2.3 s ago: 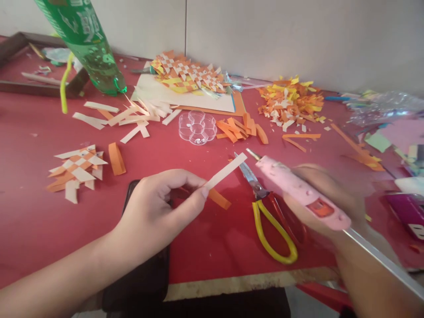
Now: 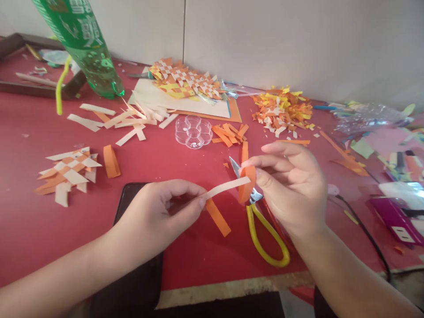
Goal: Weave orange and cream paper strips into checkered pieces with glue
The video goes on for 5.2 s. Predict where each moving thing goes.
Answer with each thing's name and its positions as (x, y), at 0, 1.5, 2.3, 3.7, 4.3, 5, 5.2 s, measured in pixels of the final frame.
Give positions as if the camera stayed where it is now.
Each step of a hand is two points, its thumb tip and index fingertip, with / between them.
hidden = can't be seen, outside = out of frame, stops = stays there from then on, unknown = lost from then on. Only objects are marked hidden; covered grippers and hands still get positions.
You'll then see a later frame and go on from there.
folded orange paper strip: (247, 184) (227, 185) (215, 190) (214, 205) (218, 212) (215, 204) (214, 204)
left hand: (207, 200)/(209, 205) (208, 195)/(209, 200) (209, 194)/(212, 199) (213, 199)/(214, 206) (211, 199)/(213, 204) (210, 192)/(207, 201) (209, 191)/(209, 201)
right hand: (252, 168)/(265, 151) (232, 181)/(237, 177) (222, 190)/(225, 189) (217, 202)/(223, 203) (215, 206)/(222, 205) (216, 203)/(222, 195) (216, 205)/(222, 196)

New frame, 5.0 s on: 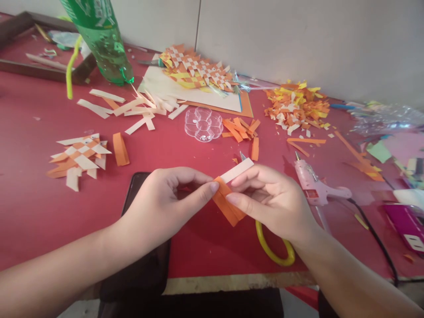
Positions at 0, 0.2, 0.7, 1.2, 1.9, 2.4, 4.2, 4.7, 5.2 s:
pink hot glue gun: (313, 185) (313, 185) (313, 185) (313, 185) (313, 185) (313, 185) (313, 185) (303, 190) (287, 197)
long cream strip with orange cross strip: (219, 185) (219, 185) (218, 186) (218, 188) (213, 176) (206, 184) (207, 193) stops
folded orange paper strip: (231, 197) (231, 197) (231, 196) (227, 198) (229, 184) (222, 182) stops
left hand: (222, 186)/(218, 194) (222, 184)/(219, 195) (222, 184)/(221, 194) (223, 187)/(219, 198) (216, 169)/(215, 183) (184, 174)/(205, 176) (193, 199)/(207, 206) (195, 199)/(204, 210) (199, 200)/(207, 207)
right hand: (227, 197)/(234, 190) (227, 200)/(233, 191) (226, 199)/(239, 192) (226, 203)/(239, 195) (232, 189)/(240, 181) (246, 195)/(232, 191) unknown

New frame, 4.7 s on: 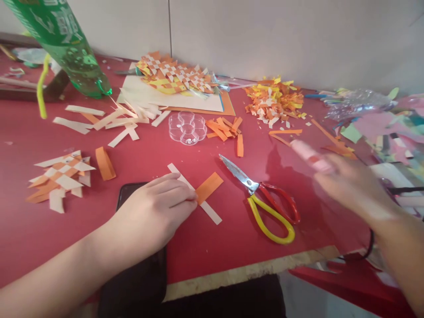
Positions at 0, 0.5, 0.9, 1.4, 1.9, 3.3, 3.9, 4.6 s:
pink hot glue gun: (284, 178) (267, 187) (243, 201) (239, 199) (240, 196) (302, 178) stops
folded orange paper strip: (284, 134) (284, 134) (284, 134) (284, 134) (284, 134) (284, 134) (282, 132) (203, 197)
left hand: (184, 203)/(195, 212) (188, 203)/(198, 208) (191, 203)/(196, 208) (191, 204)/(195, 209) (189, 204)/(196, 209) (189, 204)/(197, 211) (184, 201)/(196, 208) (200, 200)/(204, 184)

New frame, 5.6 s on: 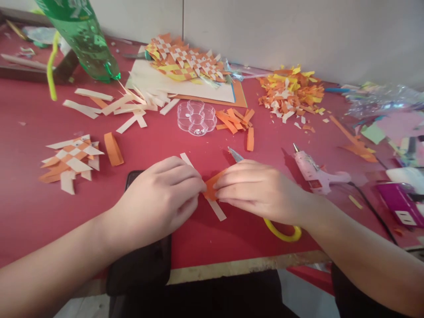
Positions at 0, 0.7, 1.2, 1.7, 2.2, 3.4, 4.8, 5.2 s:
folded orange paper strip: (211, 192) (210, 190) (210, 190) (211, 190) (211, 190) (220, 186) (218, 187) (226, 182)
left hand: (196, 190)/(203, 193) (192, 194)/(202, 201) (195, 197)/(200, 207) (199, 199)/(203, 205) (199, 200)/(202, 205) (200, 195)/(207, 197) (205, 205)/(211, 204) (191, 192)/(214, 194)
right hand: (226, 197)/(218, 199) (224, 197)/(214, 202) (221, 198)/(212, 202) (222, 199)/(215, 203) (222, 198)/(221, 203) (235, 197)/(225, 192) (234, 195)/(222, 194) (230, 199)/(215, 197)

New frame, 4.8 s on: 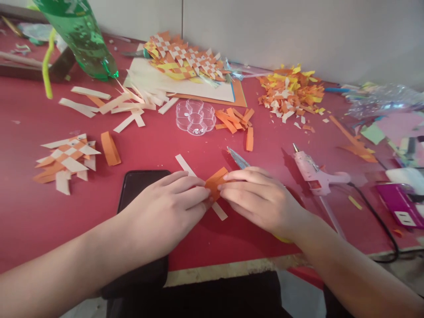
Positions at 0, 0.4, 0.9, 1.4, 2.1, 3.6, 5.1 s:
long cream strip with orange cross strip: (203, 186) (204, 187) (214, 196) (209, 204) (197, 184) (199, 184) (196, 192)
folded orange paper strip: (216, 176) (219, 176) (225, 220) (231, 225) (213, 171) (215, 175) (211, 188)
folded orange paper strip: (217, 188) (224, 181) (235, 210) (238, 213) (211, 163) (215, 168) (209, 180)
left hand: (203, 206)/(210, 205) (189, 193)/(212, 195) (215, 197)/(214, 195) (221, 197)/(209, 213) (197, 178)/(197, 160) (196, 187)/(204, 165) (193, 191)/(186, 186)
right hand: (232, 195)/(221, 195) (229, 200)/(213, 198) (238, 207)/(242, 181) (243, 191)/(246, 189) (252, 163)/(254, 164) (235, 137)/(219, 140) (247, 175)/(240, 177)

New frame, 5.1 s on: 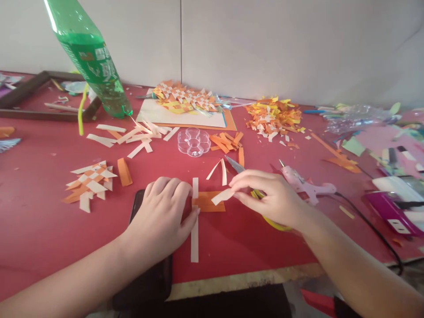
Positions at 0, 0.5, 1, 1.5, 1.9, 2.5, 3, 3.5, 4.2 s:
long cream strip with orange cross strip: (196, 207) (194, 206) (205, 215) (210, 204) (213, 210) (216, 216) (209, 215) (215, 224) (218, 224)
folded orange paper strip: (209, 202) (210, 204) (226, 213) (225, 220) (230, 225) (234, 227) (234, 218) (238, 244) (207, 208)
folded orange paper strip: (207, 195) (211, 196) (228, 203) (224, 206) (241, 231) (235, 217) (231, 207) hidden hidden
folded cream paper strip: (223, 196) (234, 211) (235, 216) (236, 223) hidden hidden hidden hidden hidden
left hand: (193, 206)/(188, 201) (196, 204)/(187, 199) (218, 217)/(213, 212) (214, 202)/(216, 198) (214, 209)/(216, 204) (219, 219)/(214, 211) (223, 214)/(215, 208) (222, 226)/(214, 218) (218, 210)/(212, 228)
right hand: (238, 189)/(232, 191) (244, 196)/(236, 202) (237, 207)/(234, 177) (232, 211)/(232, 197) (237, 213)/(226, 210) (227, 216)/(238, 200) (238, 204)/(237, 199) (224, 218)/(223, 222) (227, 212)/(231, 222)

